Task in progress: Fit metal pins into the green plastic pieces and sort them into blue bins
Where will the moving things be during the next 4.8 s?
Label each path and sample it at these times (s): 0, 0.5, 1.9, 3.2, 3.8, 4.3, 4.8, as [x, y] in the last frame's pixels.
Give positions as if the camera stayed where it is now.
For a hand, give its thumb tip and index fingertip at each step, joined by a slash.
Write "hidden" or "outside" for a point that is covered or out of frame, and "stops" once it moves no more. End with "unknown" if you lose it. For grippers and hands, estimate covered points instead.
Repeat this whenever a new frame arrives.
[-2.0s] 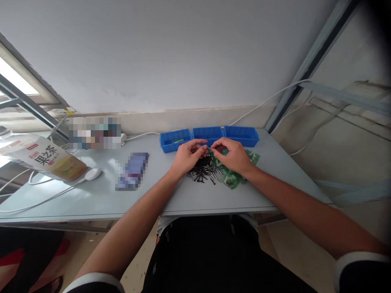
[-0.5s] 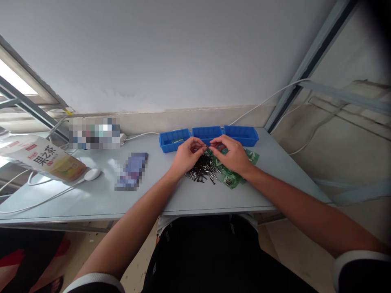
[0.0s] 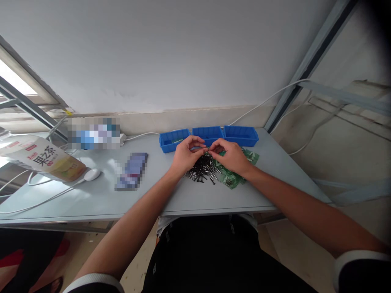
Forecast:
left hand: [207, 150]/[202, 143] [211, 151]/[208, 139] [206, 155]/[209, 157] [205, 150]/[209, 149] [206, 151]/[212, 144] [206, 147]/[204, 144] [208, 149]/[206, 144]
right hand: [210, 153]/[212, 152] [211, 150]/[208, 148] [211, 174]/[216, 167] [211, 154]/[211, 154] [215, 151]/[204, 149] [217, 148]/[208, 142] [211, 152]/[211, 152]

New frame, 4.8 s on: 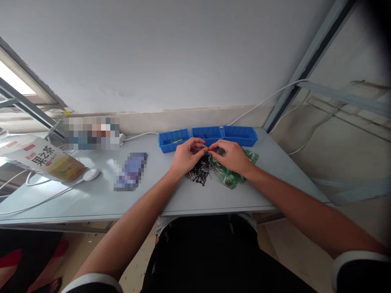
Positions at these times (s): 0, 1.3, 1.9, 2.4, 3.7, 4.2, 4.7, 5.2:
silver metal pin: [208, 149] [208, 148] [209, 148] [206, 152] [209, 147] [216, 141] hidden hidden
left hand: [207, 150]/[205, 144] [207, 148]/[205, 147] [209, 150]/[208, 150] [206, 147]/[206, 146] [209, 151]/[209, 143] [202, 152]/[207, 152] [201, 152]/[206, 152] [209, 152]/[211, 150]
right hand: [210, 152]/[210, 152] [210, 150]/[207, 151] [211, 149]/[210, 147] [207, 154]/[207, 156] [210, 147]/[210, 148] [218, 138]/[217, 143] [209, 161]/[209, 161] [211, 149]/[213, 148]

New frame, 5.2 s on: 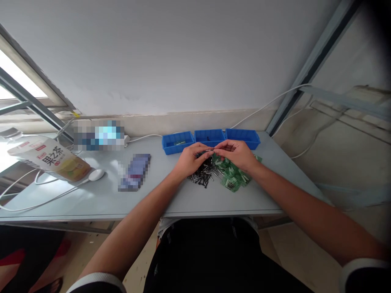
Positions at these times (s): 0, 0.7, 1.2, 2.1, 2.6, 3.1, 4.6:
silver metal pin: [212, 151] [212, 151] [213, 151] [214, 152] [213, 150] [227, 138] hidden
left hand: [212, 154]/[214, 152] [214, 155]/[213, 153] [213, 154]/[212, 152] [213, 155]/[212, 153] [210, 153]/[213, 149] [202, 150]/[206, 147] [212, 152]/[207, 144]
right hand: [214, 151]/[216, 150] [213, 154]/[214, 152] [213, 153]/[212, 153] [212, 155]/[212, 155] [212, 153]/[212, 153] [229, 133]/[228, 139] [215, 152]/[212, 151]

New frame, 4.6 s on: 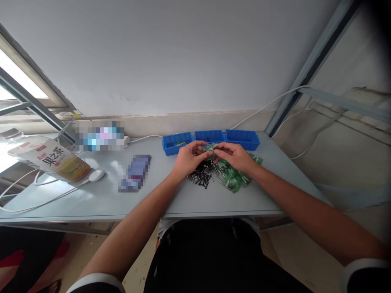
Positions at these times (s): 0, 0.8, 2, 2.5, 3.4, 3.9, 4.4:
small green circuit board: [211, 148] [212, 148] [214, 147] [213, 147] [210, 146] [216, 143] [204, 145]
left hand: [212, 153]/[208, 145] [212, 155]/[209, 140] [212, 153]/[210, 144] [211, 152]/[207, 140] [208, 149]/[208, 145] [210, 151]/[209, 147] [201, 147]/[203, 141]
right hand: [215, 153]/[212, 153] [215, 154]/[216, 152] [214, 155]/[224, 159] [215, 152]/[215, 146] [217, 151]/[220, 137] [218, 149]/[222, 144] [213, 159]/[211, 144]

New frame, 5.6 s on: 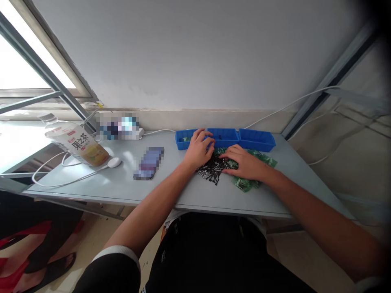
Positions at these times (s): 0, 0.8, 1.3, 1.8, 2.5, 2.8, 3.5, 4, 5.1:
left hand: [212, 145]/[216, 144] [219, 152]/[223, 150] [225, 154]/[227, 153] [225, 154]/[224, 155] [225, 153]/[232, 143] [224, 153]/[229, 147] [218, 155]/[222, 156] [219, 153]/[225, 144] [225, 154]/[229, 147]
right hand: [223, 172]/[217, 160] [227, 159]/[224, 160] [230, 152]/[228, 152] [227, 155]/[227, 152] [231, 150]/[228, 150] [228, 153]/[224, 152] stops

